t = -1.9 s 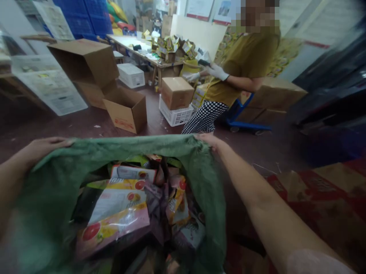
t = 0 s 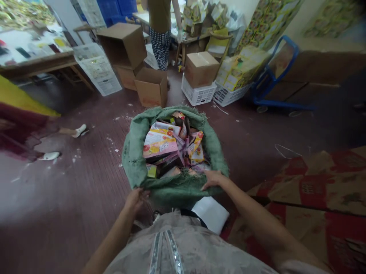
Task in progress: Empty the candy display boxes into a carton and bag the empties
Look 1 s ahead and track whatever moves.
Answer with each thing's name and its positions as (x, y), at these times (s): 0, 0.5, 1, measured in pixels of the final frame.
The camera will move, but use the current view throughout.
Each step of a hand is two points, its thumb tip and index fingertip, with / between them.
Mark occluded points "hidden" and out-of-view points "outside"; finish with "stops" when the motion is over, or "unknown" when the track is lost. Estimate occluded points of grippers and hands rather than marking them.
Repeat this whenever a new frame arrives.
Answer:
left hand: (145, 187)/(143, 185) (133, 190)/(136, 187) (139, 151)/(138, 147)
right hand: (202, 186)/(200, 171) (206, 212)/(203, 197) (203, 167)/(202, 165)

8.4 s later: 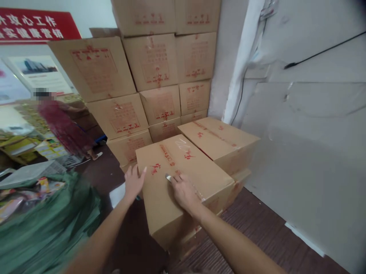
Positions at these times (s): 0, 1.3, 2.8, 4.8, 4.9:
brown and red candy carton: (182, 186) (170, 178) (176, 185) (180, 180) (180, 180)
small white utility knife: (169, 178) (209, 197) (180, 152) (163, 140) (163, 140)
left hand: (143, 170)/(137, 166) (153, 157)/(144, 154) (153, 158)/(146, 156) (150, 166)/(153, 164) unknown
right hand: (173, 184)/(169, 179) (211, 197)/(209, 201) (191, 154)/(189, 158) (162, 141)/(164, 142) (163, 141)/(164, 141)

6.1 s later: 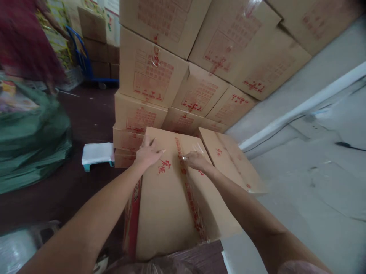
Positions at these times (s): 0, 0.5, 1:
small white utility knife: (184, 158) (189, 179) (200, 222)
right hand: (186, 160)/(185, 162) (191, 181)/(189, 181) (202, 226)/(197, 224)

